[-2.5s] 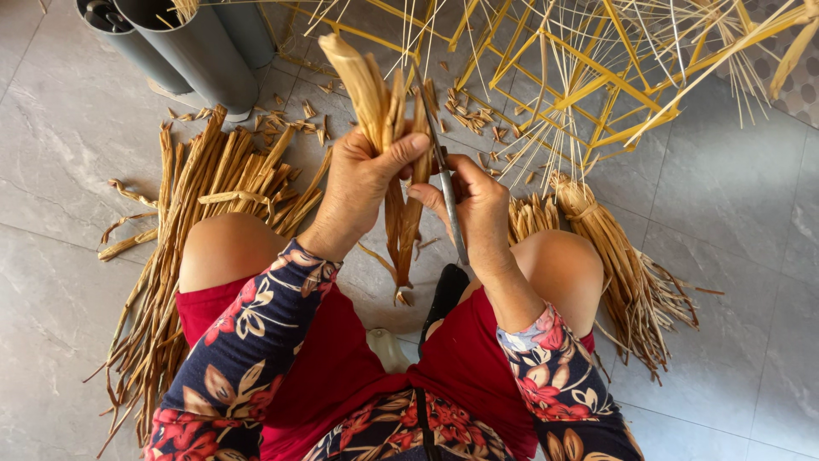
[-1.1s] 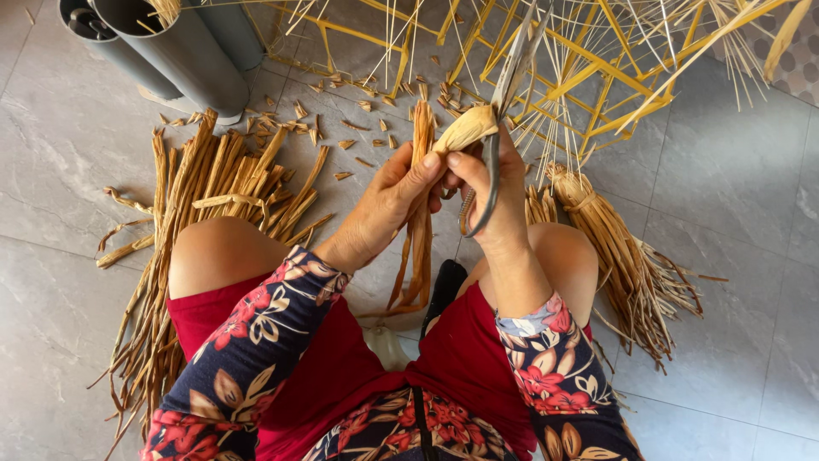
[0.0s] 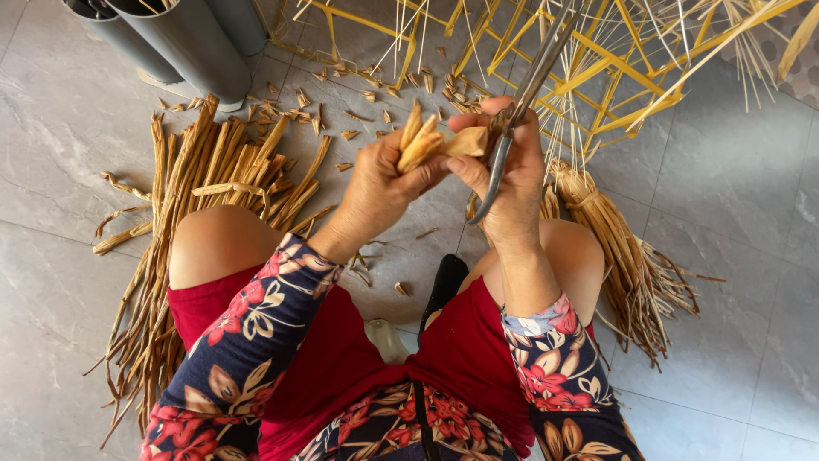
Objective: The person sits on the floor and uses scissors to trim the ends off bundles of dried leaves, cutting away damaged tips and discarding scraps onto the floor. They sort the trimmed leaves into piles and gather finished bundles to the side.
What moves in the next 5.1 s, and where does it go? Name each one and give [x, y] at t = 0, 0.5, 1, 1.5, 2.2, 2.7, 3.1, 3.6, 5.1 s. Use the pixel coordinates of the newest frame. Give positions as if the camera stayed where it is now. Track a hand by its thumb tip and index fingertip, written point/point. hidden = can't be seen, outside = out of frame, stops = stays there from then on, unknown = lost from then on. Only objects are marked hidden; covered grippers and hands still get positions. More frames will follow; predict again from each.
metal scissors: [514, 118] [521, 119] [534, 105] [446, 151] [436, 154] [460, 148] [451, 137] [435, 137] [564, 173]
bunch of dried leaves: [422, 147] [434, 156] [404, 148] [401, 142] [388, 141] [383, 143] [383, 145] [364, 152] [443, 163]
left hand: [445, 158]/[444, 148] [459, 169]/[456, 157] [429, 153]/[432, 159] [420, 134]/[427, 140] [407, 129]/[412, 135] [405, 136]/[416, 133] [410, 130]/[419, 116] [376, 109]/[398, 126] [419, 187]/[424, 152]
right hand: [451, 163]/[489, 110] [458, 158]/[491, 117] [492, 141]/[501, 105] [412, 180]/[441, 130] [404, 184]/[424, 149] [423, 169]/[439, 153] [411, 179]/[428, 141] [397, 181]/[415, 143] [521, 152]/[551, 137]

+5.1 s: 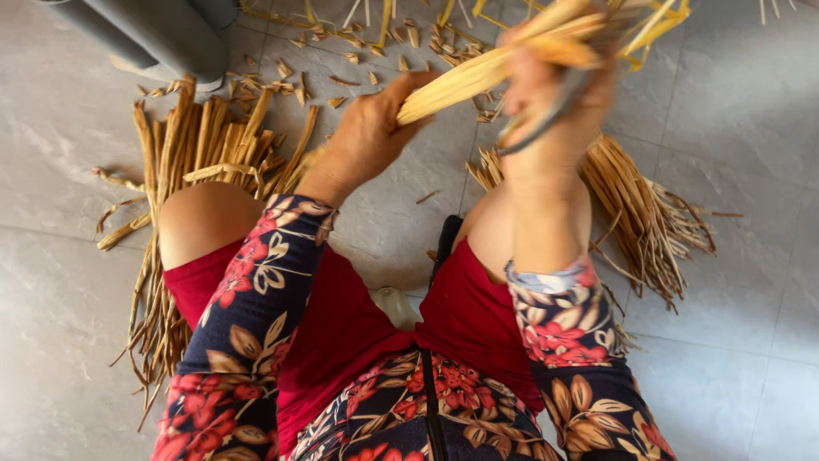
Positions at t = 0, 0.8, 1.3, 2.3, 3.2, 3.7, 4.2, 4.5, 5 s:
metal scissors: [578, 79] [569, 141] [566, 160] [483, 41] [458, 51] outside [459, 13] outside outside
bunch of dried leaves: [448, 90] [813, 334] [552, 194] hidden hidden hidden hidden hidden hidden
bunch of dried leaves: hidden hidden hidden hidden [140, 168] [295, 49] [413, 54] [409, 53] [395, 65]
left hand: [426, 122]/[428, 82] [380, 152]/[379, 126] [302, 232]/[293, 210] [162, 169]/[159, 177] [151, 159]/[140, 168] [295, 89]/[284, 73] [441, 91]/[420, 5] [423, 77]/[432, 43] [425, 81]/[430, 69]
right hand: [531, 62]/[562, 42] [769, 267]/[807, 259] [551, 159]/[574, 148] [451, 90]/[458, 52] [440, 93]/[441, 52] [452, 64]/outside [423, 56]/[437, 4] [440, 41]/outside [443, 49]/outside

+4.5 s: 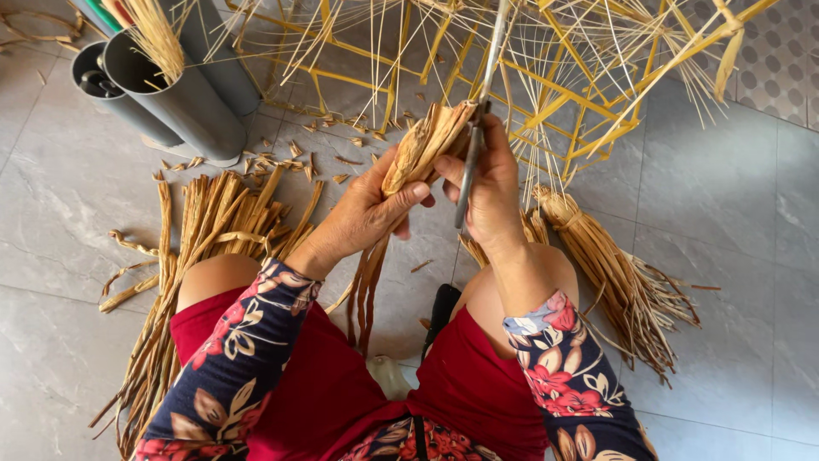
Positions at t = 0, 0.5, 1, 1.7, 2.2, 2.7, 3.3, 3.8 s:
metal scissors: [480, 115] [481, 126] [493, 131] [470, 145] [424, 178] [430, 178] [459, 152] [493, 144]
bunch of dried leaves: [409, 166] [396, 177] [412, 187] [365, 173] [362, 173] [369, 173] [390, 185] [412, 206]
left hand: [423, 190]/[431, 156] [424, 192]/[429, 179] [438, 205]/[414, 191] [390, 163]/[396, 154] [387, 157]/[391, 147] [394, 163]/[400, 156] [412, 179]/[422, 158] [435, 218]/[436, 196]
right hand: [439, 159]/[461, 117] [442, 166]/[467, 121] [452, 172]/[476, 125] [435, 179]/[453, 132] [394, 221]/[417, 165] [403, 205]/[418, 178] [424, 183]/[441, 152] [442, 180]/[468, 137]

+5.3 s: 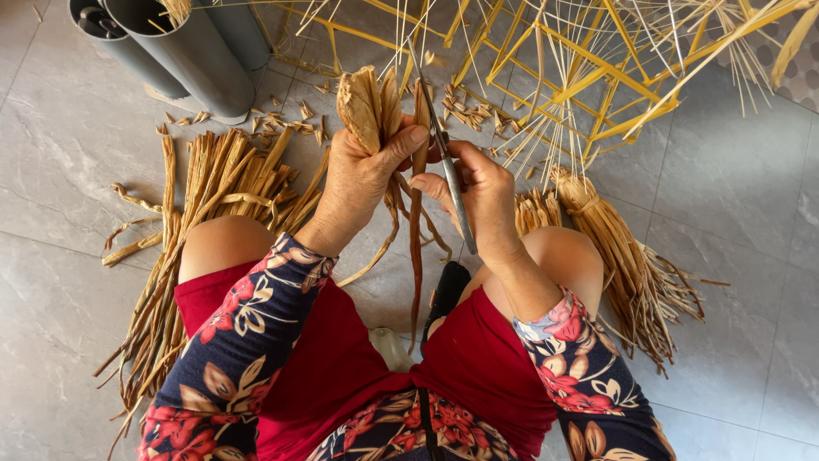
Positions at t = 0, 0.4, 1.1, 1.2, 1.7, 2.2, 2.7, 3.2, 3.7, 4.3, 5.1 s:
metal scissors: [443, 151] [468, 128] [483, 130] [477, 122] [507, 125] [530, 110] [521, 110] [500, 122] [439, 146] [437, 149] [461, 139]
bunch of dried leaves: [386, 147] [396, 150] [425, 168] [433, 170] [426, 172] [408, 172] [409, 163] [412, 162] [381, 149] [383, 152] [402, 156]
left hand: [416, 135]/[416, 129] [423, 143]/[428, 129] [443, 188]/[449, 153] [457, 192]/[459, 145] [457, 177]/[454, 177] [416, 130]/[428, 142] [435, 162]/[443, 161] [445, 174]/[448, 164] [405, 121]/[408, 115] [404, 125]/[407, 121] [426, 142]/[444, 136]
right hand: [414, 180]/[431, 154] [428, 161]/[449, 127] [436, 159]/[468, 118] [438, 159]/[469, 118] [453, 161]/[480, 118] [477, 153]/[492, 111] [460, 157]/[487, 106] [450, 158]/[481, 117] [409, 190]/[441, 132] [407, 187]/[433, 152] [432, 159]/[453, 129]

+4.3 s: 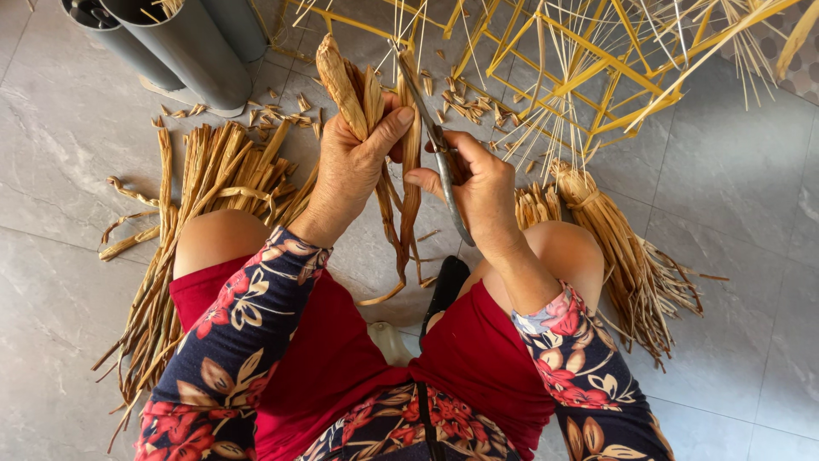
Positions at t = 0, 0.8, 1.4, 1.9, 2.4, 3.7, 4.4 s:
metal scissors: [436, 138] [460, 128] [515, 111] [511, 106] [530, 104] [437, 148] [462, 121]
bunch of dried leaves: [381, 141] [401, 145] [431, 154] [413, 161] [414, 161] [388, 147] [376, 136]
left hand: [403, 113]/[406, 110] [425, 131]/[443, 126] [462, 170]/[449, 139] [443, 166]/[448, 155] [444, 159]/[449, 156] [411, 123]/[416, 128] [398, 101]/[399, 105]
right hand: [406, 177]/[433, 142] [431, 149]/[452, 118] [464, 141]/[484, 110] [467, 146]/[476, 106] [472, 138]/[492, 100] [409, 173]/[427, 152] [418, 159]/[439, 121]

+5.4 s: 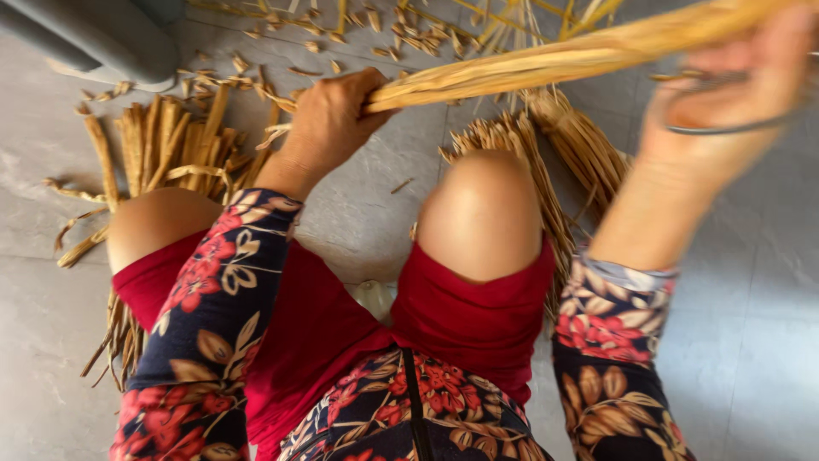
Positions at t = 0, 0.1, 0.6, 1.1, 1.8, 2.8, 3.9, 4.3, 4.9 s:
metal scissors: [749, 96] [817, 182] [642, 159] [525, 143] [515, 133] [653, 168] [517, 92] outside outside
bunch of dried leaves: [512, 73] [555, 112] [807, 310] [545, 200] [542, 189] hidden hidden hidden hidden
bunch of dried leaves: hidden hidden hidden hidden hidden [58, 211] outside [223, 4] [406, 57]
left hand: [394, 106]/[376, 95] [386, 121]/[376, 106] [361, 143]/[360, 121] [353, 150]/[356, 127] [291, 107]/[289, 87] [68, 183]/[46, 182] outside [232, 71]/[242, 51] [428, 102]/[432, 32]
right hand: [772, 28]/[759, 39] [802, 120]/[802, 128] [743, 200]/[764, 193] [521, 139]/[548, 111] [513, 133]/[542, 94] [657, 123]/[645, 116] [474, 148]/[493, 99] [438, 50]/outside [410, 60]/outside

